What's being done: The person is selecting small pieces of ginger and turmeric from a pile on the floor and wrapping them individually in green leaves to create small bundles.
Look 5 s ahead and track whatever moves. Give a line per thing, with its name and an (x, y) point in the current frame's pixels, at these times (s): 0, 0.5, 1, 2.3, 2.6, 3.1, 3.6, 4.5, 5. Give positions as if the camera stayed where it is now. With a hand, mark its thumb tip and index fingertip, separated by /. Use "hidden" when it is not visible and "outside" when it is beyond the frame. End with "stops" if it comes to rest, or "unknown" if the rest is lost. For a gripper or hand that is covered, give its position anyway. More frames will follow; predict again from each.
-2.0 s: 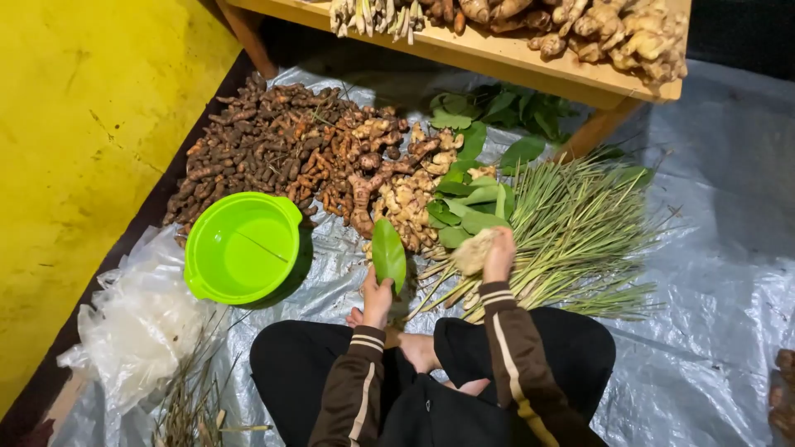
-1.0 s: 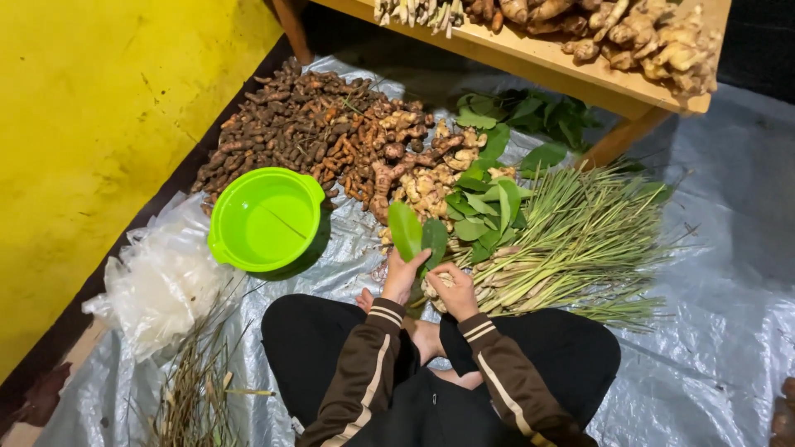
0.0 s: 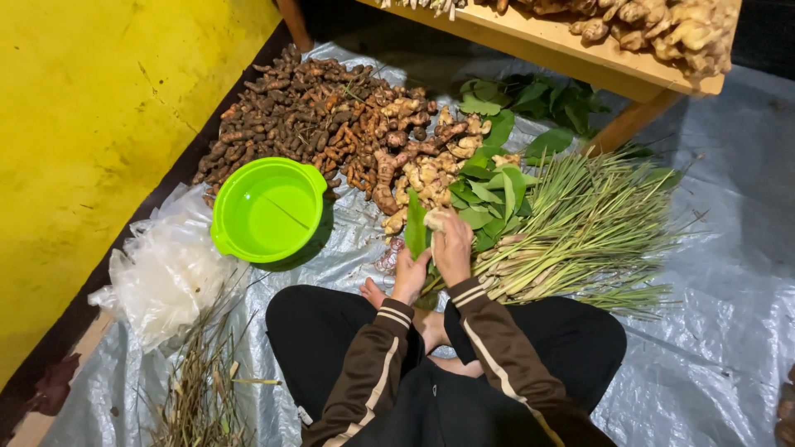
bunch of green leaves: (417, 225) (420, 226) (423, 230) (433, 232) (432, 233) (428, 234) (415, 225) (432, 220) (410, 209)
crumpled cream cloth: (435, 221) (442, 241) (449, 244) (462, 226) (471, 234) (496, 232) (454, 246) (449, 221) (415, 252)
left hand: (428, 251)/(428, 243) (429, 248)/(428, 240) (427, 250)/(424, 238) (436, 255)/(435, 248) (441, 251)/(442, 247) (431, 251)/(439, 244) (427, 244)/(425, 231) (432, 250)/(435, 244) (396, 226)/(410, 228)
right hand: (437, 230)/(432, 217) (447, 236)/(442, 225) (442, 251)/(447, 236) (456, 226)/(461, 218) (470, 220)/(478, 207) (491, 226)/(511, 213) (456, 252)/(457, 234) (455, 221)/(452, 208) (419, 265)/(414, 255)

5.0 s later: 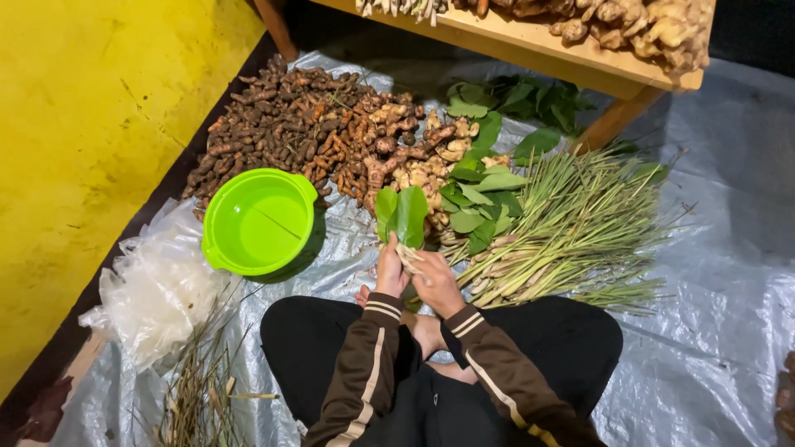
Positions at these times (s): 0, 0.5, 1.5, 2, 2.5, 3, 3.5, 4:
bunch of green leaves: (402, 216) (389, 217) (380, 219) (388, 218) (386, 222) (391, 215) (395, 235) (415, 229)
crumpled cream cloth: (409, 258) (425, 270) (432, 267) (434, 259) (431, 258) (432, 280) (451, 269) (474, 256)
left hand: (390, 233)/(403, 234) (390, 226)/(400, 218) (409, 233)/(399, 225) (418, 239)/(411, 230) (415, 240)/(409, 233) (411, 237)/(409, 228) (412, 258)/(407, 243) (419, 246)/(423, 244)
right hand: (414, 271)/(408, 261) (410, 268)/(413, 260) (420, 263)/(418, 264) (425, 256)/(421, 259) (421, 252)/(423, 254) (427, 248)/(426, 246) (456, 248)/(463, 234) (468, 232)/(462, 227)

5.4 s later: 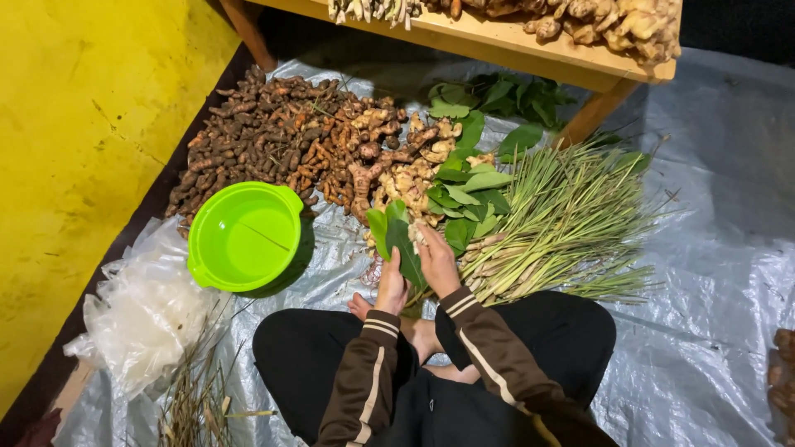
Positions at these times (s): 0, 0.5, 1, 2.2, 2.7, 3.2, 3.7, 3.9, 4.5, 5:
crumpled cream cloth: (416, 236) (429, 242) (441, 247) (403, 251) (403, 265) (426, 257) (446, 249) (454, 255) (455, 265) (450, 253)
left hand: (392, 249)/(405, 248) (395, 250)/(398, 249) (395, 250)/(399, 245) (406, 266)/(409, 251) (394, 263)/(398, 256) (383, 253)/(389, 251) (406, 257)/(396, 250) (396, 254)/(391, 248) (396, 251)/(397, 244) (413, 264)/(408, 249)
right hand: (420, 242)/(418, 223) (442, 223)/(441, 217) (445, 236)/(442, 219) (416, 242)/(401, 232) (415, 275)/(404, 268) (445, 242)/(447, 240) (452, 235)/(448, 218) (461, 237)/(450, 232) (446, 242)/(440, 243) (464, 223)/(462, 215)

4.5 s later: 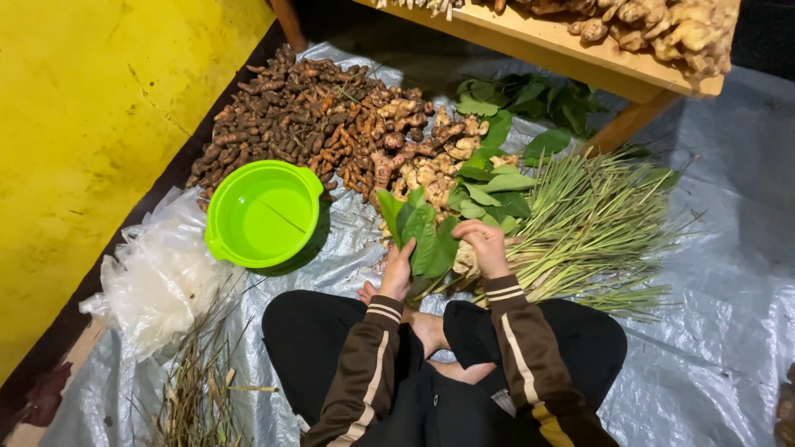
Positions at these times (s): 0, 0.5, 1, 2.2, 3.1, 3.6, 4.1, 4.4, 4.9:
bunch of green leaves: (414, 227) (420, 227) (408, 218) (408, 235) (396, 219) (401, 221) (407, 220) (416, 221) (413, 227)
crumpled cream cloth: (467, 258) (464, 246) (414, 237) hidden (433, 280) (449, 270) (417, 267) (431, 270) (421, 250)
left hand: (409, 239)/(410, 233) (425, 254)/(422, 239) (413, 253)/(413, 239) (407, 254)/(408, 244) (401, 238)/(396, 225) (419, 241)/(402, 229) (416, 248)/(413, 234) (422, 255)/(426, 245) (418, 259)/(423, 246)
right hand: (461, 235)/(454, 236) (481, 217)/(480, 208) (421, 255)/(410, 231) (445, 219)/(442, 198) (445, 243)/(450, 240) (474, 236)/(475, 235) (420, 255)/(413, 235) (424, 234)/(432, 240) (417, 258)/(416, 241)

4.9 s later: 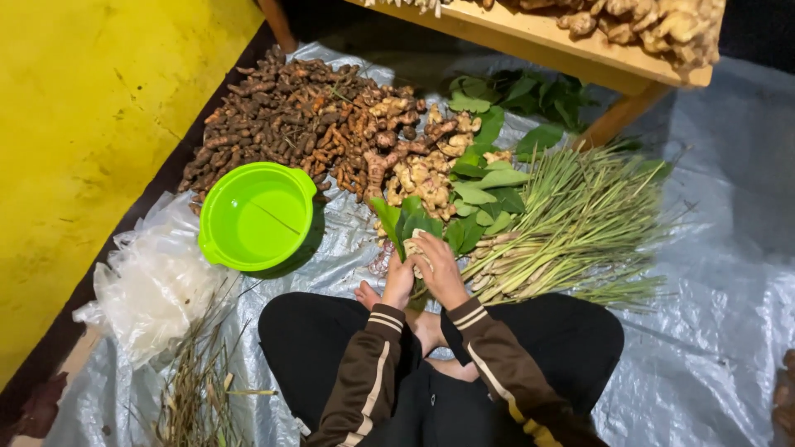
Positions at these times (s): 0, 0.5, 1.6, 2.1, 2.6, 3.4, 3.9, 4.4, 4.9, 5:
bunch of green leaves: (407, 225) (408, 230) (403, 224) (409, 216) (415, 217) (425, 232) (425, 234) (412, 234) (414, 240) (415, 241)
crumpled cream cloth: (416, 248) (465, 253) (439, 279) (422, 249) (423, 232) (432, 249) (423, 253) (418, 236) (432, 234) (437, 230)
left hand: (414, 257)/(418, 244) (410, 251)/(410, 239) (392, 228)/(391, 235) (412, 252)/(410, 232) (419, 253)/(420, 238) (420, 256)/(423, 225) (412, 256)/(414, 228) (412, 251)/(407, 225) (415, 260)/(410, 231) (416, 260)/(411, 231)
right hand: (412, 256)/(410, 239) (468, 243)/(469, 241) (437, 267)/(428, 252) (420, 259)/(421, 242) (426, 241)/(424, 222) (429, 250)/(430, 240) (425, 257)/(424, 244) (422, 241)/(422, 228) (425, 238)/(434, 225) (432, 233)/(440, 222)

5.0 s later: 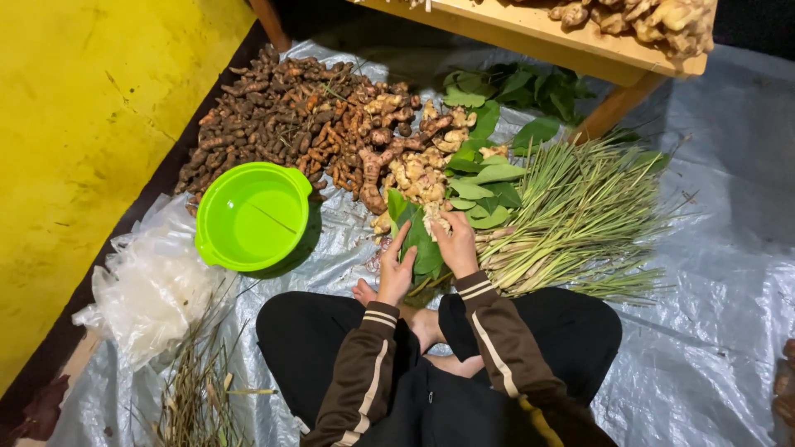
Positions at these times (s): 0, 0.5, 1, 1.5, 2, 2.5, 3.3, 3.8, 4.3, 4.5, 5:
bunch of green leaves: (414, 232) (410, 219) (413, 208) (422, 216) (418, 222) (404, 216) (416, 219) (414, 214) (413, 212) (417, 213) (421, 224)
crumpled cream cloth: (436, 221) (494, 212) (475, 219) (448, 219) (466, 220) (457, 265) (449, 221) (414, 231) (411, 236) (421, 226) (448, 214)
left hand: (415, 251)/(410, 222) (404, 243)/(410, 228) (430, 240)/(417, 215) (433, 244)/(430, 224) (421, 253)/(419, 226) (407, 248)/(404, 222) (413, 239)/(416, 232) (418, 253)/(419, 237) (413, 251)/(405, 224) (414, 242)/(414, 222) (415, 243)/(411, 212)
right hand: (431, 224)/(439, 213) (492, 209)/(530, 199) (477, 209)/(476, 208) (451, 210)/(450, 204) (475, 206)/(469, 208) (450, 254)/(454, 256) (455, 208)/(448, 206) (425, 229)/(419, 223) (413, 245)/(412, 235) (423, 234)/(424, 226) (452, 225)/(451, 207)

